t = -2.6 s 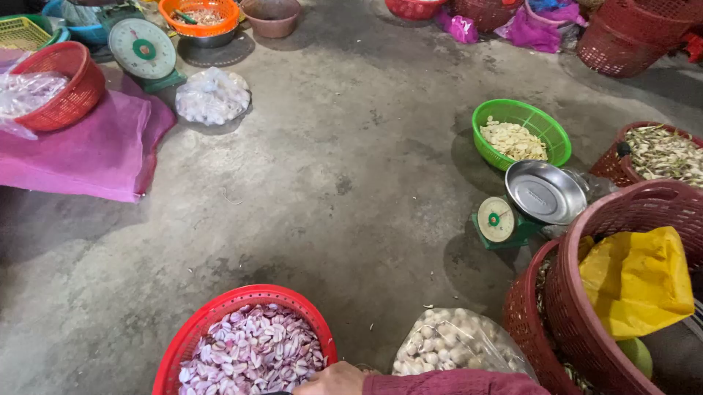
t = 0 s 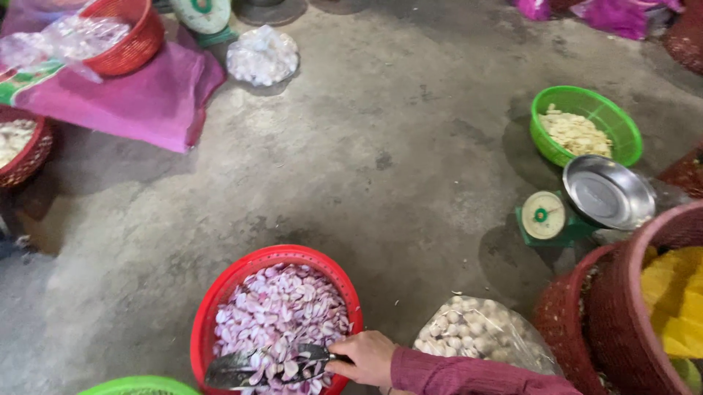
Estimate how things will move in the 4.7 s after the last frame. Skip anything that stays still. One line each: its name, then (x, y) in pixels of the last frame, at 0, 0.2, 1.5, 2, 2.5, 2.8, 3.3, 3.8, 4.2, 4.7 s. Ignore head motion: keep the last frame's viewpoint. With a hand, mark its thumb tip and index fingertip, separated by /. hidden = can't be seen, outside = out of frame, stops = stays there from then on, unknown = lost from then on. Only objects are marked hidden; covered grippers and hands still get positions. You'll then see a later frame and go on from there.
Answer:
black-bladed slicing knife: (275, 365) (275, 362) (284, 356) (284, 352) (289, 353) (289, 354) (288, 354) (287, 355) (298, 338) (298, 343)
right hand: (327, 364)/(332, 355) (328, 367)/(331, 361) (334, 363)/(334, 344) (336, 357)/(335, 343) (338, 358)/(338, 344) (339, 357)/(338, 343) (340, 357)/(340, 344) (338, 358)/(337, 344) (345, 351)/(346, 337) (347, 356)/(347, 343)

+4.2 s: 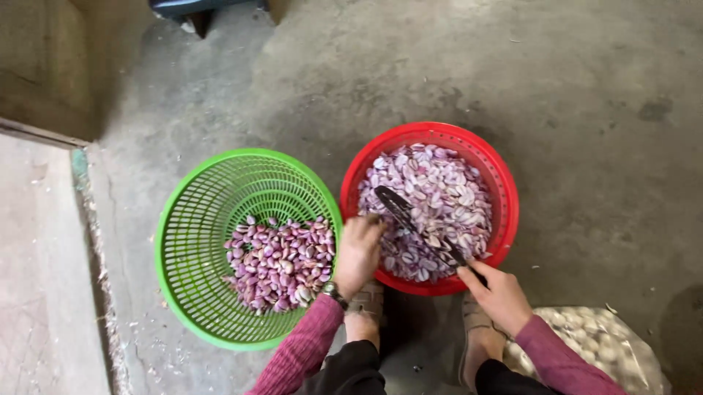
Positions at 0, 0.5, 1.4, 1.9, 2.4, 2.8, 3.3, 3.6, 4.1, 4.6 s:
black-bladed slicing knife: (424, 229) (422, 233) (405, 237) (411, 235) (410, 238) (411, 240) (410, 241) (412, 240) (440, 236) (416, 238)
left hand: (374, 240)/(387, 223) (274, 223)/(271, 219) (370, 233)/(370, 221) (387, 224)/(383, 210) (377, 227)/(369, 209) (383, 222)/(376, 215) (376, 228)/(368, 212) (375, 228)/(370, 229) (267, 199)/(275, 192) (289, 218)/(281, 206)
right hand: (462, 271)/(465, 259) (461, 276)/(464, 265) (451, 281)/(456, 261) (456, 278)/(462, 258) (456, 276)/(460, 264) (456, 275)/(460, 262) (453, 278)/(459, 266) (455, 278)/(459, 265) (481, 280)/(485, 265) (462, 281)/(467, 264)

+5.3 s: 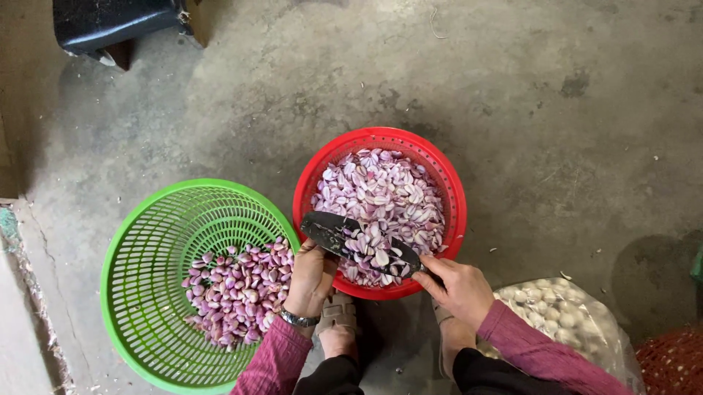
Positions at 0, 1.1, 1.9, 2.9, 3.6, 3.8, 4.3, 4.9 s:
black-bladed slicing knife: (366, 242) (371, 241) (383, 234) (363, 239) (366, 236) (369, 232) (368, 238) (369, 240)
left hand: (331, 238)/(327, 228) (338, 227)/(338, 218) (282, 226)/(274, 198) (331, 244)/(330, 236) (344, 250)/(344, 239) (344, 243)/(345, 234) (331, 230)/(335, 225) (338, 230)/(339, 232)
right hand: (416, 278)/(421, 259) (416, 271)/(420, 259) (429, 269)/(433, 251) (412, 270)/(414, 257) stops

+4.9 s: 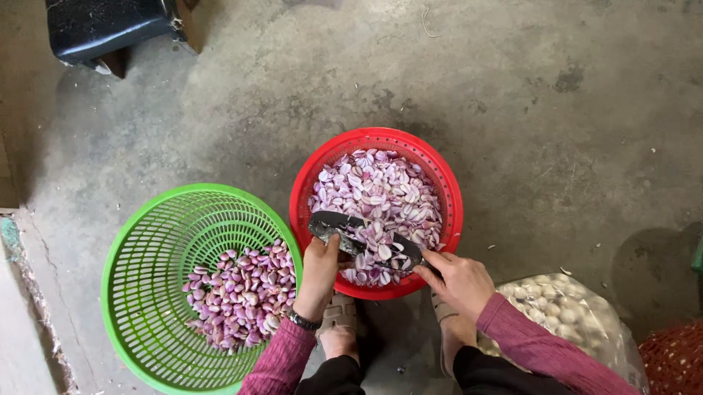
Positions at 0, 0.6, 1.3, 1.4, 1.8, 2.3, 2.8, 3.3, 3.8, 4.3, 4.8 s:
black-bladed slicing knife: (369, 240) (373, 241) (370, 238) (363, 239) (362, 241) (366, 234) (370, 229) (368, 235) (369, 240) (392, 225) (371, 238)
handful of peeled shallots: hidden hidden hidden (292, 240) (330, 251) (349, 252) (364, 251) hidden hidden hidden hidden
left hand: (338, 231)/(339, 233) (338, 232)/(334, 216) (250, 242)/(254, 237) (290, 242)/(293, 234) (337, 248)/(334, 238) (347, 251)/(347, 244) (359, 249)/(360, 245) (331, 226)/(336, 222) (337, 232)/(337, 229) (268, 247)/(268, 236) (265, 241)/(260, 234)
right hand: (417, 268)/(420, 255) (420, 274)/(426, 254) (418, 273)/(421, 257) (411, 273)/(415, 257) (411, 271)/(410, 259) (414, 266)/(416, 255) (417, 261)/(419, 251) (415, 267)/(417, 254) (417, 271)/(421, 256) (433, 262)/(437, 247) (420, 270)/(420, 257)

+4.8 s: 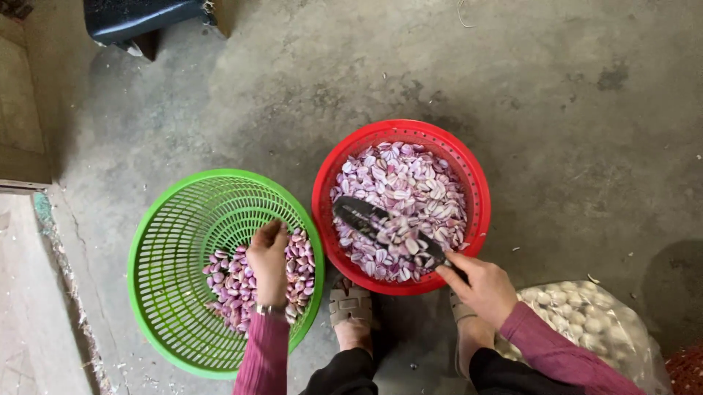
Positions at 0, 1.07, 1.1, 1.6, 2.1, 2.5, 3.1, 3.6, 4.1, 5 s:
black-bladed slicing knife: (393, 233) (387, 233) (387, 233) (389, 237) (413, 221) (405, 222) (373, 237) (381, 238) (392, 228) (389, 233)
left hand: (287, 229)/(281, 223) (353, 229)/(356, 222) (351, 228)/(357, 221) (351, 227)/(345, 215) (370, 244)/(370, 226) (253, 254)/(254, 247) (346, 242)/(343, 229) (345, 225)/(345, 220) (335, 211)/(362, 206) (359, 220)/(356, 210)
right hand: (442, 269)/(442, 256) (435, 268)/(437, 256) (435, 267)/(437, 254) (436, 269)/(440, 256) (454, 263)/(459, 248) (448, 264)/(453, 248) (425, 269)/(425, 255) (432, 273)/(433, 259) (439, 262)/(442, 249) (437, 268)/(441, 256)

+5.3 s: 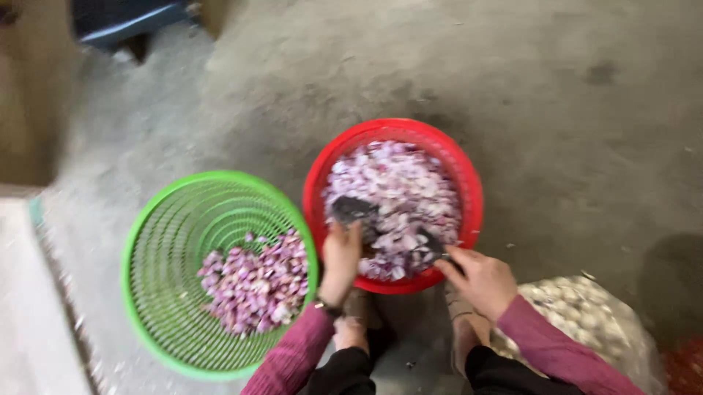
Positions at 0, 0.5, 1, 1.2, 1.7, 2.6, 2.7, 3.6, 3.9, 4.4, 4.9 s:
black-bladed slicing knife: (390, 228) (408, 215) (373, 234) (375, 233) (381, 236) (387, 232) (397, 221) (364, 241) (372, 233) (379, 228) (383, 231)
left hand: (356, 227)/(350, 228) (254, 237)/(247, 227) (317, 233)/(312, 227) (343, 235)/(339, 221) (349, 228)/(343, 226) (351, 223)/(337, 217) (363, 235)/(349, 218) (320, 234)/(322, 222) (342, 227)/(339, 220) (351, 224)/(354, 218) (350, 223)/(352, 223)
right hand: (440, 264)/(444, 251) (449, 257)/(454, 243) (427, 271)/(428, 251) (427, 270)/(432, 250) (432, 270)/(433, 256) (435, 265)/(439, 252) (442, 261)/(447, 248) (419, 274)/(422, 253) (426, 268)/(427, 253) (430, 264)/(432, 249) (432, 266)/(435, 251)

